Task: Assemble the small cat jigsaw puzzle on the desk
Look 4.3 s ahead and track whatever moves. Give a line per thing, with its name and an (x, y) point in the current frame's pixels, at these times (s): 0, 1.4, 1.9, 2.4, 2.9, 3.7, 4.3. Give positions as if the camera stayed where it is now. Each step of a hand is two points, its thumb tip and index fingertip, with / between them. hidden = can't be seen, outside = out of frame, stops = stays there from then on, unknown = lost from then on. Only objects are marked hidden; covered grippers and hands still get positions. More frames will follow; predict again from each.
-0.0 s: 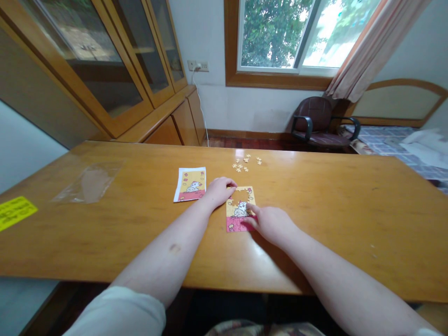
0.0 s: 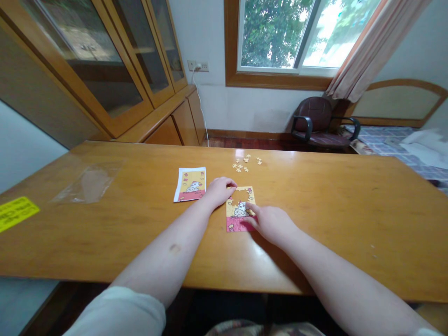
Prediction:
small yellow puzzle piece: (240, 166) (240, 166) (243, 170) (246, 173) (245, 178) (245, 199) (245, 199)
right hand: (244, 218)/(247, 206) (253, 168)/(251, 168) (247, 172)/(244, 169) (246, 173)/(246, 174) (246, 180)/(245, 179) (245, 198)/(245, 198) (245, 200)/(246, 197)

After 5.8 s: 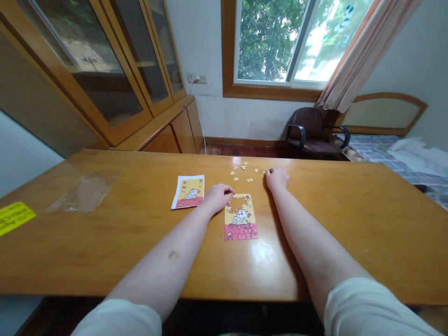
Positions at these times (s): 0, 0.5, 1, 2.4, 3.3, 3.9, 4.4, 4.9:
small yellow puzzle piece: (265, 173) (269, 186) (267, 195) (235, 221) (233, 211) (234, 210) hidden hidden
right hand: (268, 171)/(268, 173) (273, 188)/(270, 189) (270, 198)/(269, 197) (229, 246)/(238, 221) (230, 228)/(234, 211) (228, 225)/(235, 212) (247, 195)/(247, 197) (245, 181)/(243, 175)

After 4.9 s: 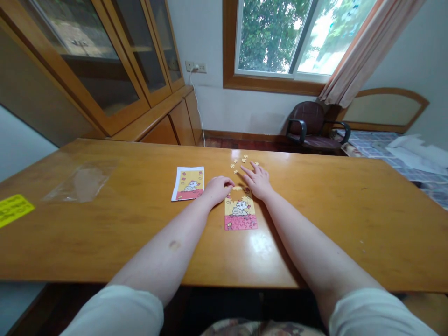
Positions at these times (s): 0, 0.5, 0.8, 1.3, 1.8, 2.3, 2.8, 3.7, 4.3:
small yellow puzzle piece: (237, 172) (242, 180) stops
small yellow puzzle piece: (244, 161) (244, 161) (244, 161) (244, 161) (248, 168) (252, 176) stops
small yellow puzzle piece: (246, 157) (246, 157) (246, 157) (246, 157) (250, 163) (253, 169) stops
small yellow puzzle piece: hidden hidden hidden hidden hidden hidden (257, 177) (236, 198) (237, 198)
right hand: (245, 174)/(243, 168) (248, 174)/(244, 176) (245, 178)/(242, 175) (253, 164)/(254, 160) (244, 172)/(242, 165) (258, 176)/(251, 172) (257, 177)/(257, 178) (239, 199)/(237, 200) (239, 198)/(238, 200)

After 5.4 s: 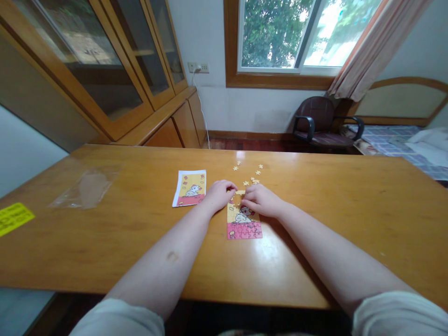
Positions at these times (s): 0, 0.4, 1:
right hand: (241, 202)/(243, 208) (253, 177)/(251, 168) (251, 170)/(247, 171)

